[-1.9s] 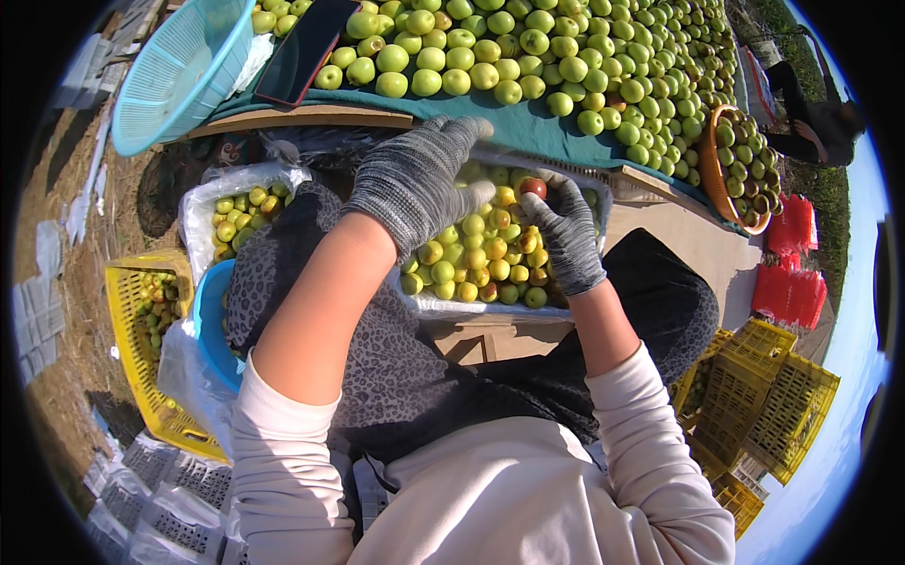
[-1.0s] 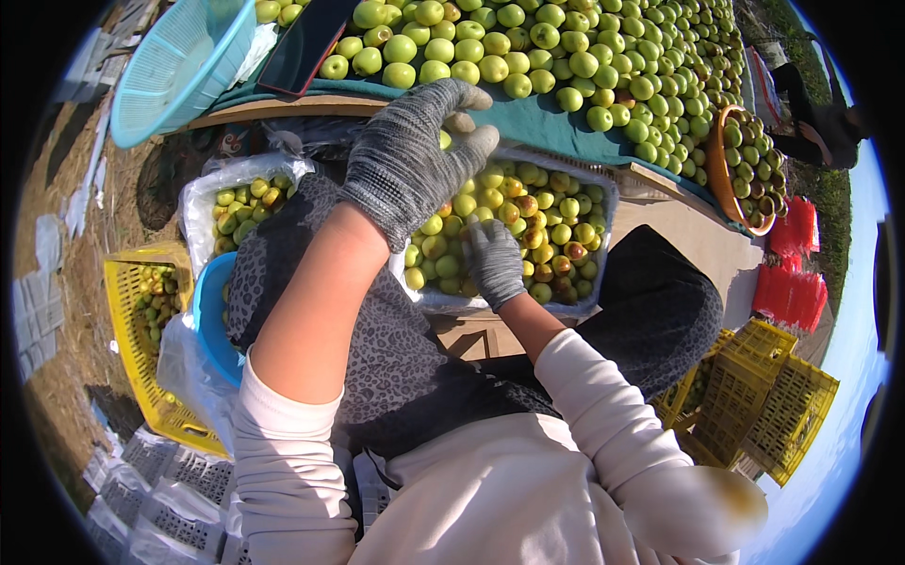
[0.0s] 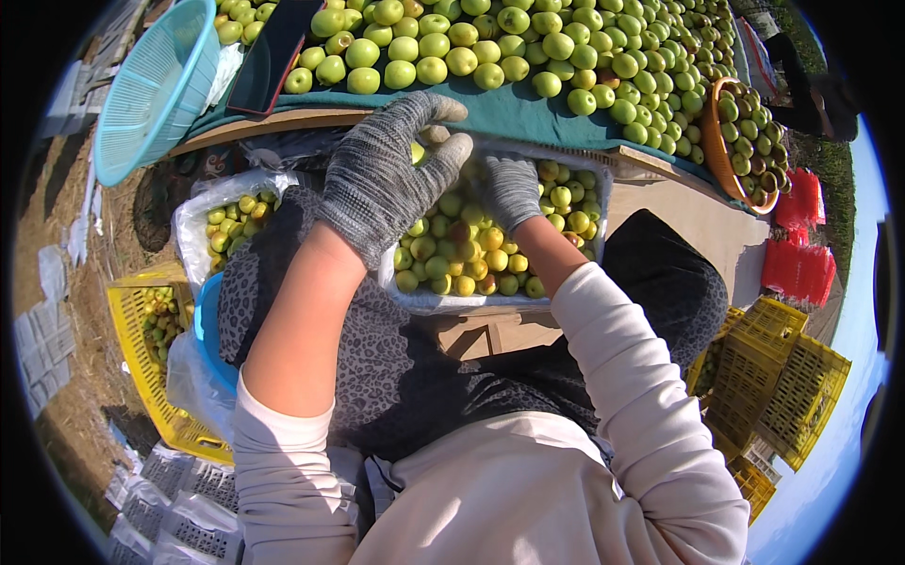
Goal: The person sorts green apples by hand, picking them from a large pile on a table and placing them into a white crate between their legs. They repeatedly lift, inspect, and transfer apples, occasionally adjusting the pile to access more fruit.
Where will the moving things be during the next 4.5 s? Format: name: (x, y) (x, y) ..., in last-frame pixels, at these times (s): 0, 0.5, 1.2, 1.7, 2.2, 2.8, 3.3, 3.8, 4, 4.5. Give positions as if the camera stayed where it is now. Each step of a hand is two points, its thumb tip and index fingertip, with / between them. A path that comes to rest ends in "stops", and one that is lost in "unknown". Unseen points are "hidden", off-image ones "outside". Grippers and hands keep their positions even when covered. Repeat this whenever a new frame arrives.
pale green apple: (416, 151) (420, 152) (510, 214) hidden hidden hidden hidden hidden hidden hidden
left hand: (457, 147)/(454, 116) (462, 145)/(459, 109) (418, 94)/(432, 97) (362, 68)/(398, 68) (385, 77)/(413, 77) (379, 92)/(404, 89) (419, 36)/(453, 44) (471, 19)/(483, 25) (486, 17)/(493, 24) (508, 17)/(512, 23)
right hand: (477, 175)/(481, 158) (491, 174)/(490, 148) (524, 228)/(498, 189) (428, 239)/(430, 210) (407, 253)/(400, 221) (405, 233)/(395, 202) (526, 163)/(524, 124) (545, 36)/(534, 15) (576, 28)/(576, 5) (543, 7)/outside

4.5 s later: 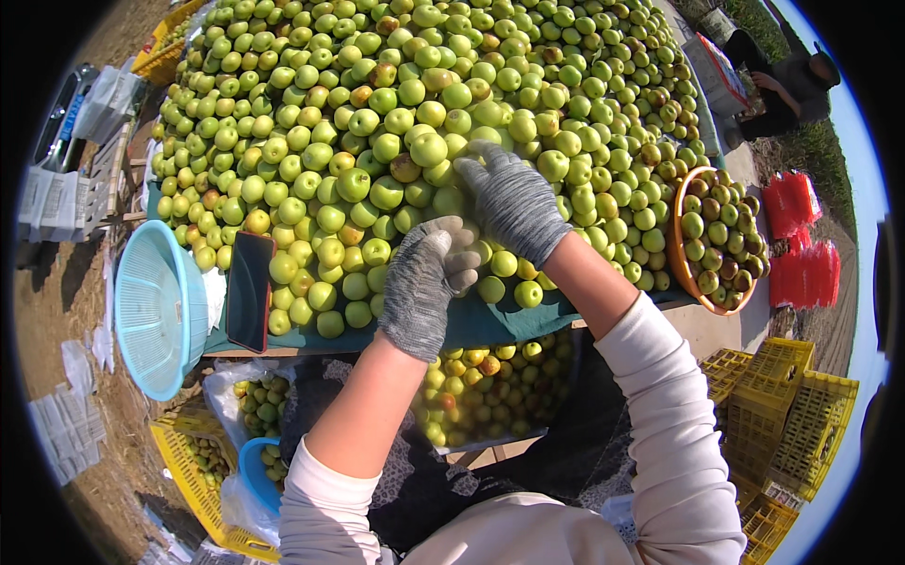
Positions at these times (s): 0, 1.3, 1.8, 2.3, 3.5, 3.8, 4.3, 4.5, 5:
green apple: hidden hidden hidden (467, 115) (461, 195) (535, 215) (661, 381) (669, 395) hidden
left hand: (439, 233)/(450, 223) (452, 201)/(470, 203) (455, 207)/(474, 209) (453, 200)/(468, 200) (436, 188)/(431, 184) (470, 205)/(469, 200) (668, 363)/(680, 336) (663, 372)/(661, 359) (488, 285)/(484, 288)
right hand: (478, 189)/(468, 165) (454, 79)/(477, 62) (472, 139)/(476, 106) (457, 129)/(470, 101) (459, 224)/(458, 175) (538, 232)/(536, 199) (688, 343)/(651, 351) (693, 374)/(676, 375) (557, 147)/(576, 112)

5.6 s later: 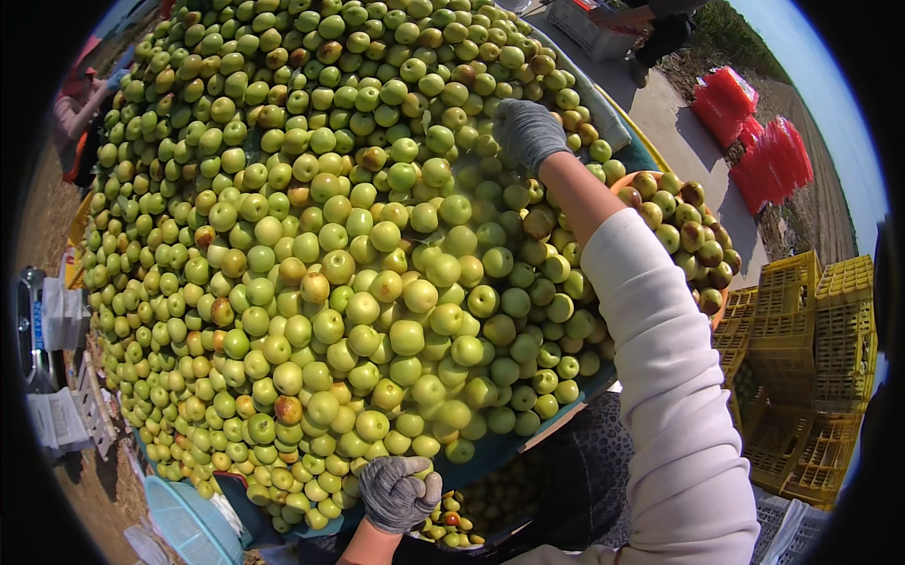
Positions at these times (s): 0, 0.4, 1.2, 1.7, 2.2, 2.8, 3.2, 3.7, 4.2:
red-blushed yellow apple: hidden hidden (434, 464) (434, 521) (426, 496) hidden hidden hidden hidden
brown-patched green apple: hidden hidden hidden (501, 527) (541, 515) (541, 527) hidden hidden hidden
left hand: (434, 473)/(419, 489) (437, 475)/(425, 486) (436, 492)/(391, 467) (444, 530)/(424, 513) (426, 504)/(415, 490) (481, 496)/(463, 474) (484, 494)/(462, 470) (492, 480)/(475, 453) (480, 496)/(459, 469)
right hand: (500, 127)/(502, 120) (532, 107)/(546, 115) (436, 495)/(429, 444) (478, 519)/(463, 510) (523, 507)/(516, 495) (530, 498)/(508, 514) (516, 501)/(518, 481) (511, 467)/(510, 446) (539, 463)/(534, 457)

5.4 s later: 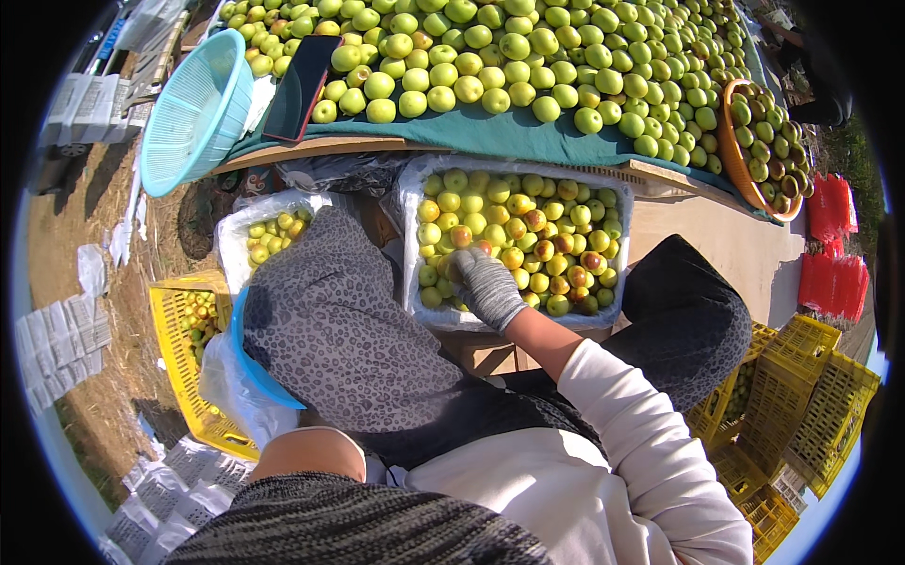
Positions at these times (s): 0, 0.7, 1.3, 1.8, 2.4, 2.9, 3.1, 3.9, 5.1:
yellow-green apple: hidden hidden hidden (467, 277) (245, 329) (178, 378) hidden hidden hidden
left hand: outside outside (421, 247)/(415, 228) (462, 291)/(467, 248) (232, 329)/(233, 301) (165, 381)/(171, 371) (152, 363)/(159, 357) (422, 48)/(432, 41) outside
right hand: (459, 288)/(457, 264) (450, 266)/(446, 245) (450, 273)/(451, 256) (476, 276)/(456, 260) (521, 275)/(503, 280) (514, 305)/(508, 300) (505, 302)/(500, 300) (540, 109)/(533, 76) outside

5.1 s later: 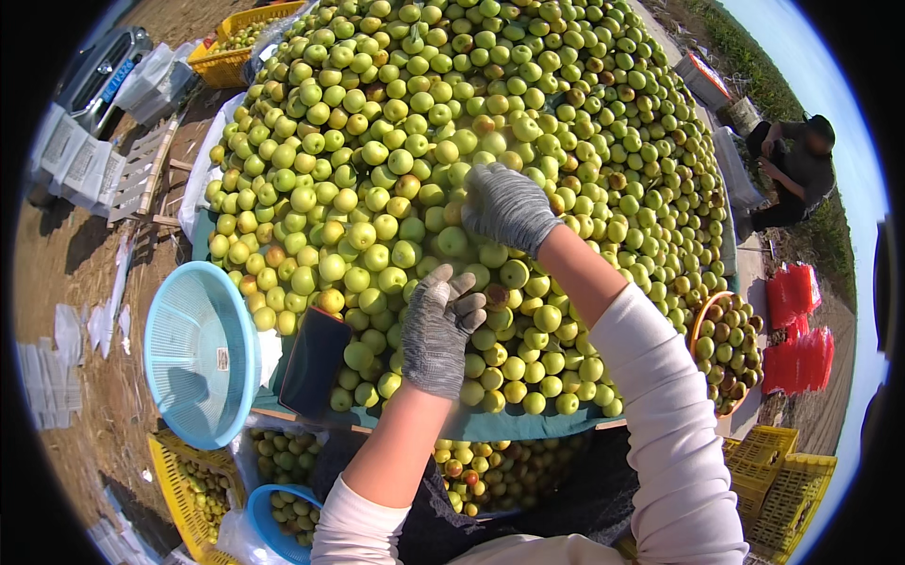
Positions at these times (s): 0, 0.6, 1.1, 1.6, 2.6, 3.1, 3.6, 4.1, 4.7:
yellow apple: hidden hidden (443, 291) (422, 300) (419, 299) (424, 303) (431, 303) stops
brown-mottled apple: hidden (444, 312) (445, 325) (434, 334) (436, 327) (439, 332) stops
left hand: (439, 278)/(447, 267) (443, 282)/(456, 271) (426, 274)/(452, 263) (392, 273)/(437, 286) (389, 273)/(440, 264) (394, 278)/(442, 269) (404, 280)/(448, 273) (405, 283)/(445, 293) (400, 281)/(447, 285)
right hand: (469, 208)/(474, 186) (490, 182)/(499, 165) (453, 139)/(450, 122) (510, 104)/(509, 103) (505, 199)/(502, 170) (507, 109)/(534, 104) (505, 153)/(516, 138) (547, 148)/(551, 135) (522, 138)/(519, 131)

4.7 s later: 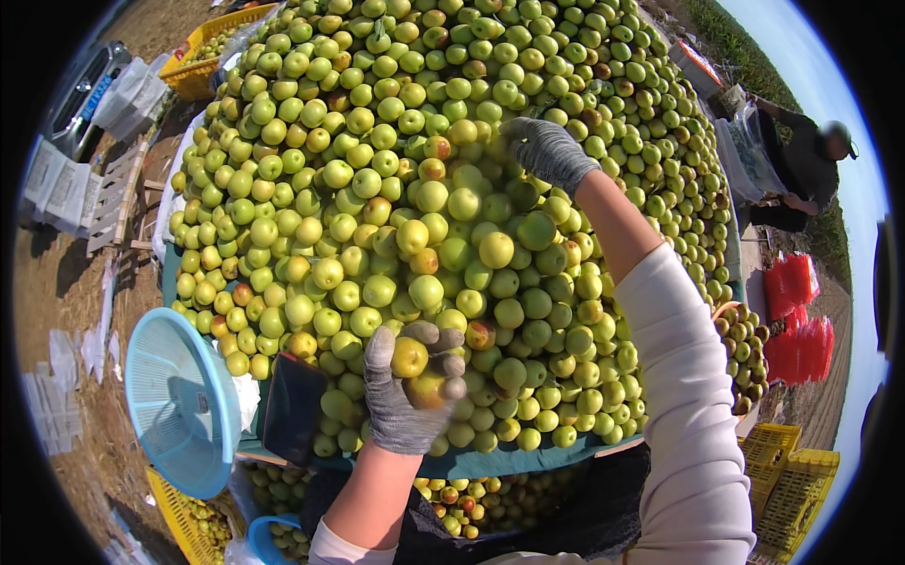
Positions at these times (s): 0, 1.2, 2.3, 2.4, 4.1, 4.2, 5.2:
yellow apple: (407, 357) (425, 391) (403, 450) (394, 461) (354, 561) (355, 560) outside
brown-mottled apple: (424, 390) (448, 412) (426, 474) (416, 483) outside outside outside
red-speckled yellow apple: hidden (465, 377) (437, 430) (427, 443) outside (375, 564) outside
reddish-brown apple: hidden hidden hidden hidden (465, 529) (465, 529) outside
yellowish apple: hidden hidden (638, 298) (634, 343) (484, 539) (485, 541) hidden
left hand: (372, 328)/(425, 333) (401, 391)/(447, 385) (385, 434)/(423, 419) (368, 445)/(408, 440) (315, 554)/(359, 559) (316, 553)/(361, 559) outside/(415, 553)
right hand: (508, 143)/(505, 134) (605, 92)/(612, 75) (632, 274)/(633, 272) (635, 323)/(622, 330) (466, 526)/(456, 512) (469, 530)/(457, 514) (497, 551)/(496, 535)

